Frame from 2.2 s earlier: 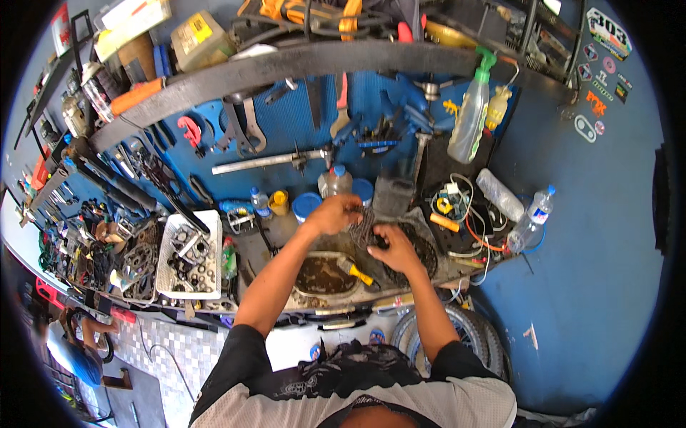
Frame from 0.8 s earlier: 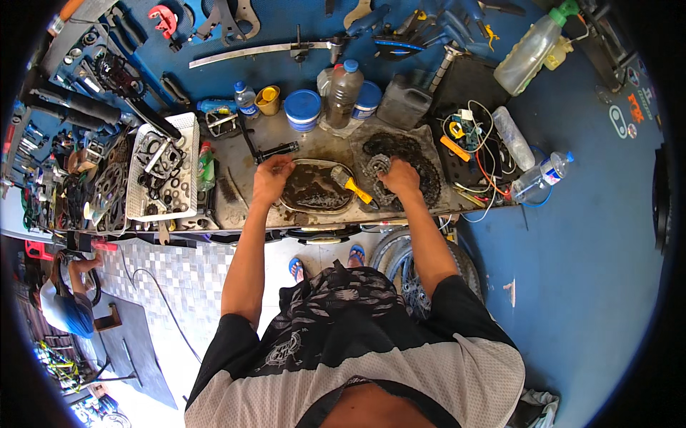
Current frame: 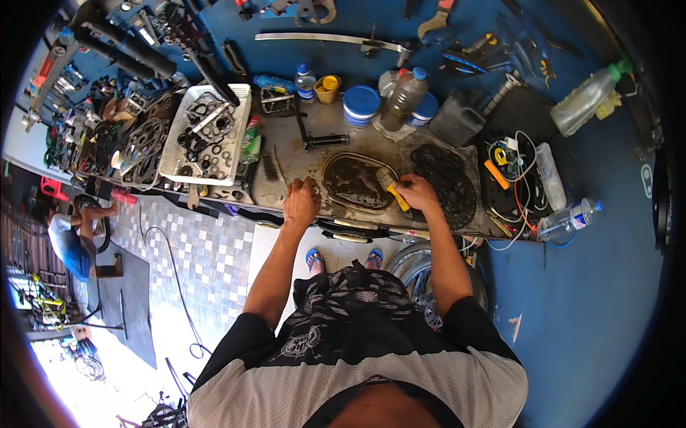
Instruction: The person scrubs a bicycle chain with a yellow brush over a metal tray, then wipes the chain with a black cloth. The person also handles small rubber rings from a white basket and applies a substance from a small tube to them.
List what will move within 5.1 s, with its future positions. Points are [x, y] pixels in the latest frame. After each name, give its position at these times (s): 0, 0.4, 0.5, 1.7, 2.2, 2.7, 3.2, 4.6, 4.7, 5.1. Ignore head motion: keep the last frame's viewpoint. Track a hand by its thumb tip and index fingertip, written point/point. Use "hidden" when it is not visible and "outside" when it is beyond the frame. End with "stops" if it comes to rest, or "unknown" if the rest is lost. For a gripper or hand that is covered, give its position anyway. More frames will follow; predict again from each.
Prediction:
yellow-handled brush: [393, 189] [389, 183] [387, 180] [377, 174] stops
small metal ring: [314, 190] [284, 197] [277, 199] [265, 197] stops
black cloth: hidden hidden hidden hidden hidden [439, 12] [229, 217] [195, 207] [182, 210] [177, 228]
black crankset with chainring and pedal: [204, 64] [204, 64] [204, 64] [204, 64] [204, 64] [204, 64] [204, 64] [204, 64] [204, 64] [216, 58]
left hand: [316, 199]/[312, 182] [286, 204]/[280, 190] [278, 205]/[270, 192] [276, 203]/[267, 193] [260, 207]/[251, 199] [268, 211]/[266, 202] [265, 218]/[262, 201] [192, 236]/[174, 192] [201, 219]/[169, 184] [180, 216]/[178, 195]
right hand: [393, 185]/[403, 178] [387, 178]/[397, 172] [384, 175]/[395, 170] unknown

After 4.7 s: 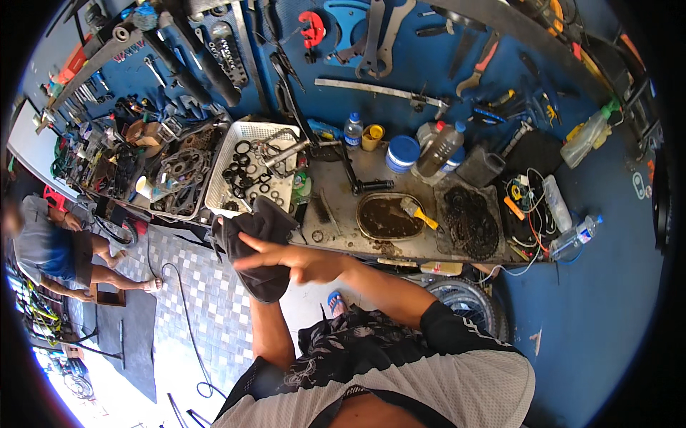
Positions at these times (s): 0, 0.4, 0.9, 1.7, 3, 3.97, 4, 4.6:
black cloth: [259, 244] [256, 262] [238, 279] [237, 290] [282, 257] [313, 274] [317, 274] [363, 268]
black crankset with chainring and pedal: [290, 98] [292, 96] [258, 96] [283, 158] [486, 203] [473, 196] [472, 196] [468, 190]
left hand: [275, 254]/[233, 217] [262, 249]/[258, 227] [248, 264]/[249, 247] [248, 276]/[249, 261] [301, 250]/[295, 235] [321, 262]/[321, 250] [325, 262]/[326, 250] [361, 258]/[356, 236]
right hand: [300, 289]/[241, 265] [282, 123]/[298, 103] [244, 128]/[234, 144] [308, 186]/[311, 176] [492, 223]/[503, 210] [477, 195]/[477, 195] [476, 194]/[474, 194] [474, 194]/[474, 188]

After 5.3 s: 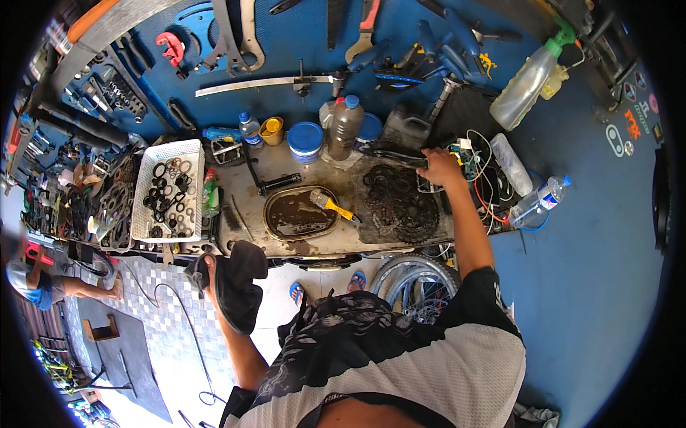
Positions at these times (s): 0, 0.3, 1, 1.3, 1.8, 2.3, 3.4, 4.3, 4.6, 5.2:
black cloth: [237, 282] [245, 264] [196, 256] [178, 246] [256, 279] [250, 283] [155, 273] [161, 294] [166, 283] [170, 290]
green dish soap bottle with red cap: [210, 193] [210, 193] [210, 193] [210, 193] [210, 193] [210, 193] [210, 193] [239, 159] [269, 141] [254, 146]
left hand: [240, 270]/[241, 255] [236, 253]/[248, 221] [179, 258]/[214, 240] [142, 287]/[197, 234] [205, 278]/[243, 254] [252, 271]/[257, 262] [137, 275]/[157, 261] [131, 289]/[148, 279] [134, 277]/[153, 268] [139, 287]/[158, 277]
right hand: [416, 170]/[421, 151] [265, 276]/[260, 216] [189, 276]/[186, 255] [178, 231]/[182, 235] [266, 233]/[243, 244] [243, 318]/[239, 295] [162, 292]/[154, 278] [249, 157]/[259, 146] [283, 143]/[294, 132] [284, 144]/[301, 119]

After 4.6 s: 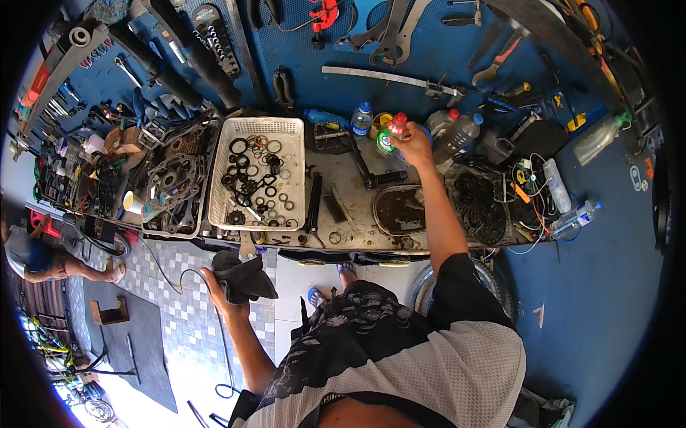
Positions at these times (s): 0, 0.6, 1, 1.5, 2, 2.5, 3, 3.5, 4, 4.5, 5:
black cloth: [242, 277] [248, 285] [281, 278] [285, 235] [273, 281] [265, 293] [269, 233] [282, 264] [264, 271] [279, 242] [323, 243]
left hand: [200, 270]/[224, 259] [207, 283]/[231, 270] [224, 276]/[285, 254] [241, 286]/[293, 245] [264, 264]/[277, 251] [267, 292]/[273, 265] [286, 293]/[293, 248] [245, 268]/[281, 238] [203, 280]/[243, 235] [303, 243]/[296, 227] [239, 255]/[248, 184]
right hand: [388, 140]/[399, 130] [391, 141]/[410, 120] [285, 291]/[276, 242] [308, 195]/[291, 208] [254, 301]/[252, 266] [275, 305]/[272, 273] [278, 195]/[267, 220] [278, 287]/[296, 287] [298, 323]/[283, 287] [275, 224]/[268, 229] [298, 197]/[271, 219]

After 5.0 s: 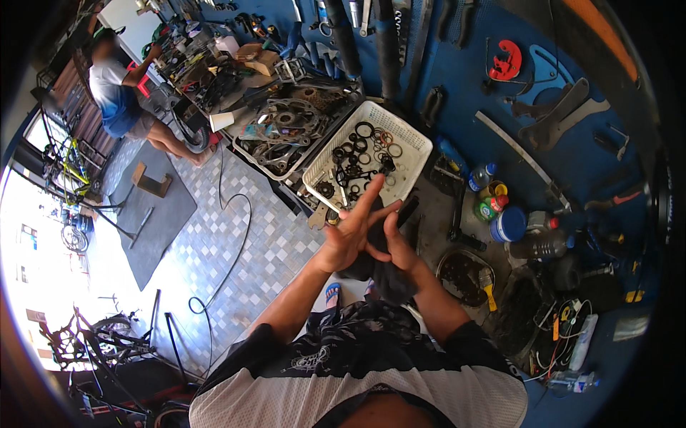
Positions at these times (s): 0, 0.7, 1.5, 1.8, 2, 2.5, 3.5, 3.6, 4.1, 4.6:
black cloth: [388, 262] [382, 230] [388, 226] [369, 208] [360, 224] [380, 234] [331, 178] [359, 207] [445, 192] [531, 208]
left hand: [322, 231]/[362, 172] [241, 180]/[295, 151] [329, 206]/[369, 181] [337, 191]/[359, 182] [353, 195]/[357, 187] [359, 198]/[400, 194] [320, 161]/[351, 149] [344, 184]/[384, 175] [326, 247]/[379, 260] [326, 227]/[341, 226]
right hand: [397, 212]/[359, 212] [370, 238]/[380, 225] [404, 272]/[352, 191] [366, 176]/[382, 144] [352, 204]/[349, 177] [430, 191]/[425, 132] [390, 237]/[372, 183] [355, 243]/[365, 188] [446, 195]/[455, 187] [523, 207]/[531, 204]

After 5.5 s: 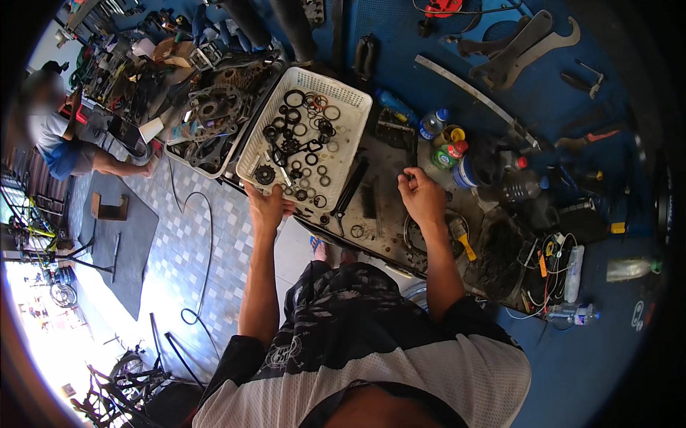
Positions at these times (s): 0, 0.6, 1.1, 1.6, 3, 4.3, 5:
white plastic basket of rings: [304, 140] [304, 157] [331, 175] [345, 175] [387, 173] [317, 164] [317, 166]
blue-handled tool: hidden hidden hidden [282, 165] [224, 191] [153, 100] [173, 41]
left hand: [279, 185]/[255, 175] [280, 212]/[270, 201] [305, 230]/[286, 210] [310, 229]/[295, 210] [223, 200]/[225, 183] [149, 118]/[148, 104] [169, 43]/[174, 35]
right hand: [400, 178]/[407, 172] [399, 180]/[407, 173] [396, 180]/[410, 173] [413, 195]/[411, 186] [441, 191]/[438, 184] [375, 167]/[374, 164] [376, 172]/[376, 168]

